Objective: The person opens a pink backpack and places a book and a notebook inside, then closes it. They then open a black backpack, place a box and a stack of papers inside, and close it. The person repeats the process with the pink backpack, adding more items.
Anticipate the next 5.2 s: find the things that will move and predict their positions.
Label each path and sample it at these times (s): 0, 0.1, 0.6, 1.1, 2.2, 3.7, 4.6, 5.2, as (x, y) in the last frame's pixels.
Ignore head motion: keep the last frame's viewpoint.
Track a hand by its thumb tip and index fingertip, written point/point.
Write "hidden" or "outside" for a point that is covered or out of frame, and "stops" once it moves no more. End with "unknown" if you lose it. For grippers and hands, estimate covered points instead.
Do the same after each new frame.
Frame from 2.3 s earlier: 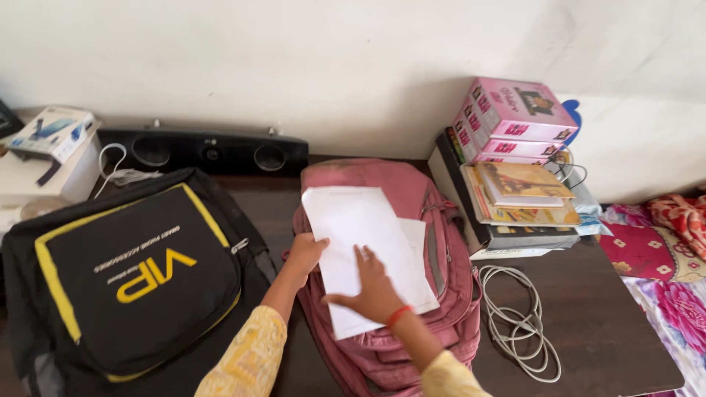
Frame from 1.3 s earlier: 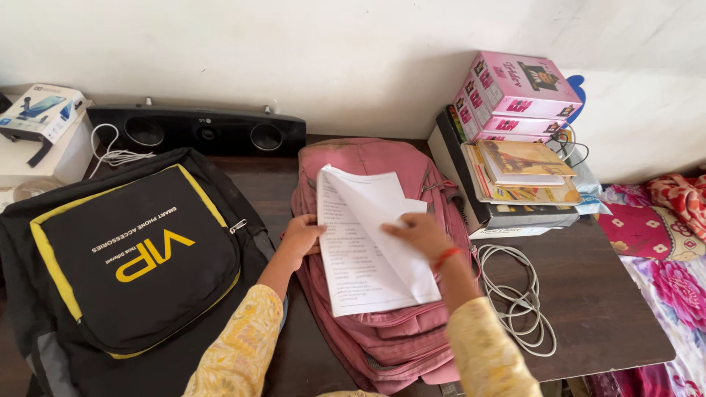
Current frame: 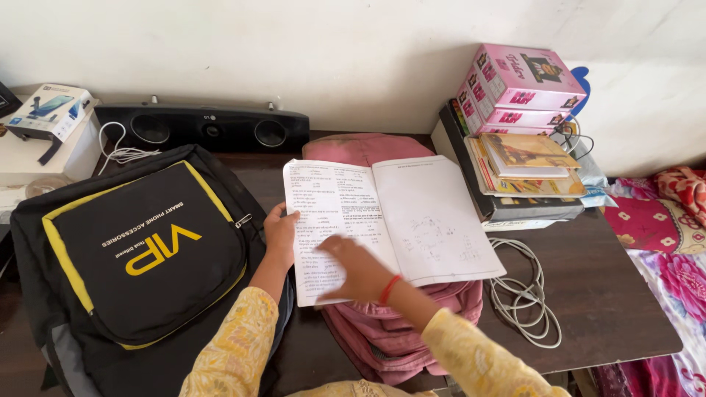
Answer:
left hand: (298, 212)/(298, 204) (298, 212)/(298, 204) (284, 207)/(293, 206) (299, 216)/(296, 204) (293, 213)/(294, 205) (296, 212)/(299, 206) (297, 212)/(299, 202) (281, 199)/(298, 203)
right hand: (327, 292)/(324, 248) (319, 309)/(310, 265) (340, 273)/(354, 276) (445, 243)/(455, 254) (318, 288)/(322, 281) (317, 311)/(317, 297) (377, 265)/(381, 276) (397, 260)/(390, 268)

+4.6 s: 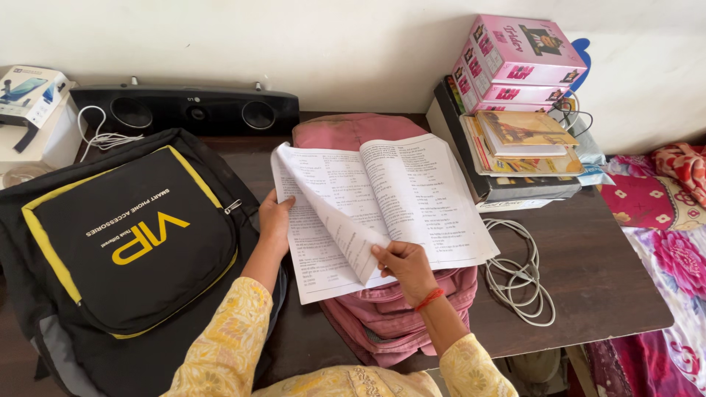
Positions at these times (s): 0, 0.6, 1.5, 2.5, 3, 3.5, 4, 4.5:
white printed booklet: (381, 213) (385, 211) (385, 210) (382, 215) (383, 213) (369, 212) (365, 208) (378, 201)
left hand: (292, 196)/(295, 186) (276, 184)/(294, 188) (289, 180)/(301, 191) (293, 193)/(301, 199) (289, 194)/(296, 200) (276, 184)/(281, 190) (295, 190)/(300, 177) (340, 192)/(319, 160)
right hand: (375, 249)/(378, 261) (395, 244)/(387, 253) (423, 228)/(419, 227) (426, 233)/(429, 237) (470, 235)/(491, 216) (374, 239)/(372, 216) (348, 238)/(357, 209) (362, 215)/(363, 204)

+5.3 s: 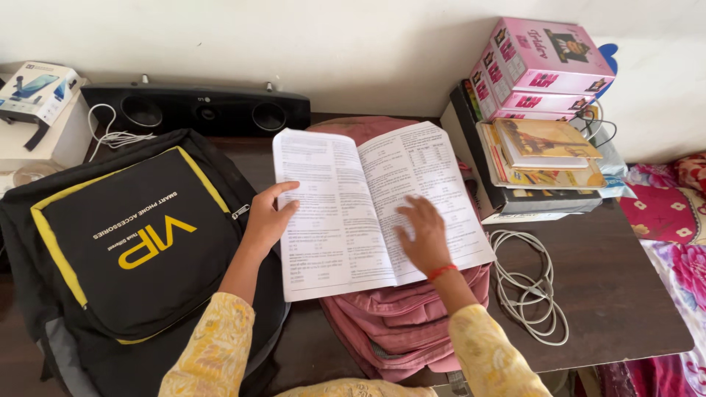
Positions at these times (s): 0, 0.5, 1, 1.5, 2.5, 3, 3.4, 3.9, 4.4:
left hand: (300, 204)/(299, 186) (305, 205)/(299, 197) (326, 195)/(306, 177) (311, 191)/(306, 191) (301, 198)/(291, 181) (294, 198)/(291, 196) (302, 192)/(291, 197) (317, 178)/(297, 183) (324, 191)/(305, 153)
right hand: (400, 230)/(403, 212) (345, 255)/(358, 215) (329, 261)/(335, 220) (335, 283)/(324, 257) (432, 218)/(435, 215) (441, 238)/(462, 216) (343, 281)/(356, 223) (351, 283)/(340, 253) (337, 277)/(336, 224)

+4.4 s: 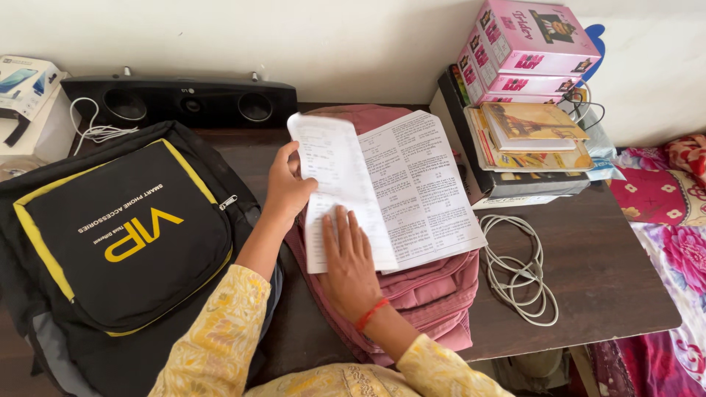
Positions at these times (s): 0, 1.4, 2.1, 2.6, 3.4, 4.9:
white printed booklet: (378, 198) (413, 191) (401, 179) (374, 91) (271, 157) (347, 193)
small folded white papers: hidden hidden hidden (383, 198) (427, 178) (349, 199)
left hand: (316, 181)/(297, 143) (399, 216)/(394, 209) (375, 192)/(374, 181) (330, 126)/(329, 97) (244, 168)/(241, 147) (324, 201)/(316, 176)
right hand: (331, 266)/(329, 213) (464, 227)/(475, 223) (433, 211)/(425, 202) (456, 150)/(434, 141) (425, 177)/(432, 168) (377, 199)/(380, 191)

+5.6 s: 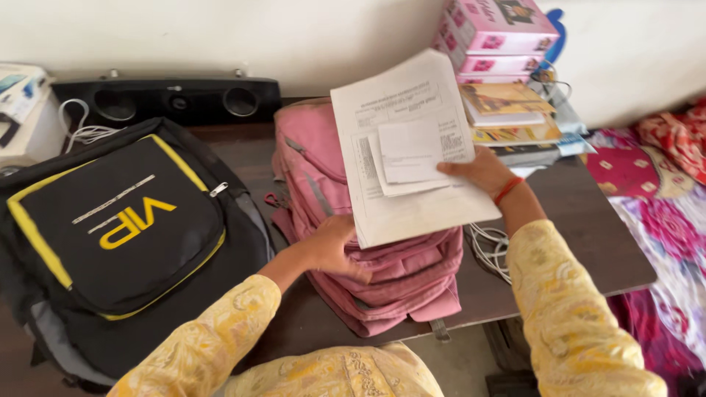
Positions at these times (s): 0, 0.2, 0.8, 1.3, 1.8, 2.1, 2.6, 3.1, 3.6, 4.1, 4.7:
white printed booklet: (410, 152) (420, 154) (438, 284) (404, 225) (380, 202) (376, 202) (372, 200) (374, 202) (373, 214) (370, 197) (340, 220)
small folded white papers: (411, 157) (424, 153) (443, 277) (401, 217) (376, 182) (373, 182) (364, 183) (361, 179) hidden hidden hidden
pink backpack: (366, 215) (364, 215) (376, 208) (378, 211) (378, 208) (379, 208) (373, 209) (372, 197) (362, 182) (358, 196) (365, 219)
left hand: (363, 268)/(369, 226) (367, 246)/(364, 237) (386, 110)/(398, 101) (384, 123)/(420, 99) (380, 123)/(412, 100) (387, 122)/(422, 102) (382, 123)/(416, 104) (381, 106)/(404, 82) (368, 112)/(400, 88) (364, 120)/(389, 99) (368, 180)/(390, 156)
right hand: (440, 169)/(440, 157) (458, 166)/(456, 153) (473, 274)/(470, 258) (426, 227)/(426, 218) (407, 200)/(417, 190) (414, 220)/(404, 203) (415, 199)/(411, 188) (383, 175)/(382, 154) (378, 162)/(387, 138) (374, 237)/(348, 193) (355, 242)/(349, 219)

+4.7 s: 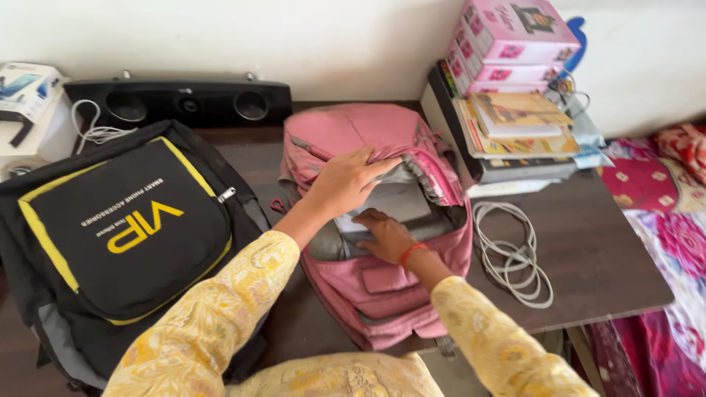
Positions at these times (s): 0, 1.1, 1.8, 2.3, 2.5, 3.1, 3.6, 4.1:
pink backpack: (375, 223) (374, 218) (387, 214) (388, 214) (389, 215) (390, 218) (412, 206) (414, 198)
left hand: (377, 183)/(400, 159) (392, 207)/(394, 174) (384, 119)/(376, 91) (388, 146)/(388, 120) (398, 197)/(389, 139) (388, 168)/(399, 140) (407, 157)/(421, 136) (417, 152)/(431, 130)
right hand: (363, 244)/(357, 220) (447, 199)/(450, 172) (402, 266)/(402, 227) (414, 185)/(414, 183) (408, 180)/(413, 175) (395, 269)/(397, 245) (352, 182)/(354, 172) (334, 203)/(334, 188)

